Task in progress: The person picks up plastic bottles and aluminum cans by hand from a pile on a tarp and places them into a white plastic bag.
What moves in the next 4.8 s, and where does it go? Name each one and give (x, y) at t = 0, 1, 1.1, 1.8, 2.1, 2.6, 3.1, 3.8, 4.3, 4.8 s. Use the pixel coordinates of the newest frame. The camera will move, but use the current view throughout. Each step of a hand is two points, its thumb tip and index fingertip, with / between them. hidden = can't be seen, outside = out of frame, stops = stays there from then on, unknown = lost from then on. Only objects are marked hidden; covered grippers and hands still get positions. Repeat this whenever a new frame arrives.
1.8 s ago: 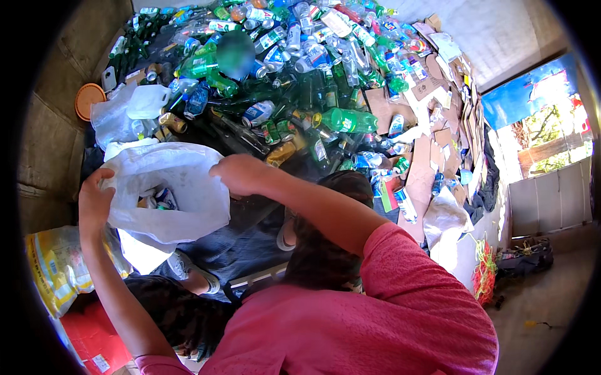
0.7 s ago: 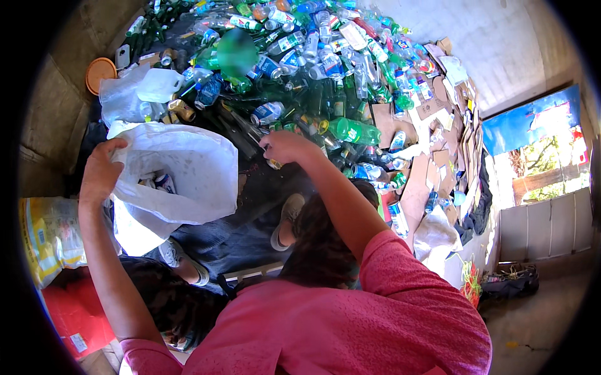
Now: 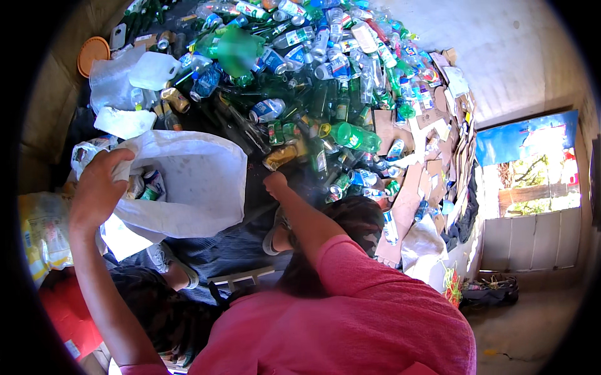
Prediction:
large white woven plastic bag: (177, 186) (183, 185) (183, 188) (146, 215) (130, 215) (118, 223) (138, 213) (165, 194) (169, 196) (180, 193)
gold aluminum can: (280, 157) (275, 157) (276, 156) (196, 229) hidden hidden hidden hidden hidden hidden
left hand: (117, 186)/(124, 157) (123, 192)/(139, 142) (125, 191)/(141, 142) (166, 182)/(167, 149) (183, 195)/(178, 164) (157, 183)/(155, 162) (134, 169)/(137, 137) (121, 169)/(132, 140) (122, 174)/(131, 146) (129, 174)/(135, 149)
right hand: (263, 179)/(266, 180) (272, 162)/(274, 166) (272, 162)/(274, 165) (250, 200)/(250, 186) (184, 188)/(186, 175) (161, 186)/(162, 175) (225, 168)/(218, 158) (258, 171)/(254, 153) (292, 145)/(290, 128) (305, 151)/(302, 145)

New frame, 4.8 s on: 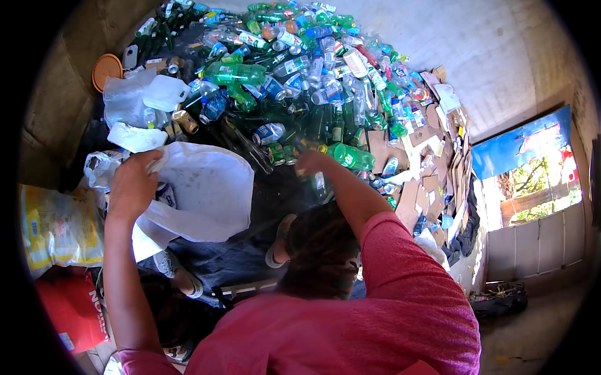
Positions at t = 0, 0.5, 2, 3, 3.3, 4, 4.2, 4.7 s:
large white woven plastic bag: (193, 195) (194, 182) (179, 201) (191, 199) (190, 200) (191, 198) stops
green aluminum can: (290, 153) (280, 155) (269, 149) (242, 177) (226, 185) (176, 207) stops
left hand: (149, 176)/(156, 155) (151, 171)/(154, 152) (131, 177)/(143, 155) (124, 192)/(136, 161) (127, 191)/(139, 160) (125, 190)/(138, 160) (126, 191)/(139, 160) (131, 191)/(142, 160)
right hand: (301, 170)/(298, 164) (276, 163)/(281, 155) (279, 159)/(280, 157) (267, 184)/(264, 181) (255, 192)/(253, 194) (236, 198)/(236, 191) (238, 199)/(241, 193) (248, 201)/(250, 195)

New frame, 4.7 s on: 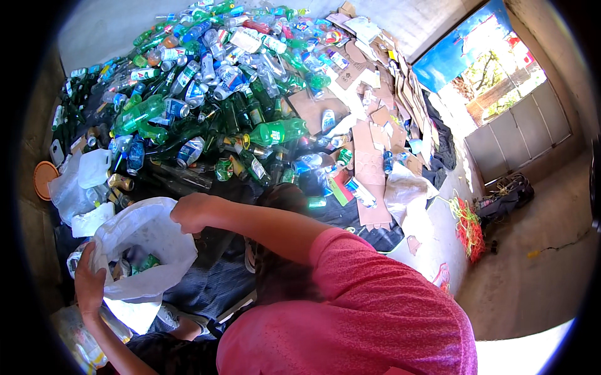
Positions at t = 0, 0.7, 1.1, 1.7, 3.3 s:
large white woven plastic bag: (144, 253) (144, 251) (139, 258) (136, 260) (134, 280)
left hand: (97, 275)/(91, 245) (102, 270)/(95, 239) (102, 273)/(93, 243) (100, 266)/(89, 240) outside
right hand: (188, 231)/(188, 223) (192, 228)/(190, 220) (191, 230)/(186, 221) (187, 245)/(178, 230) (150, 241)/(141, 231)

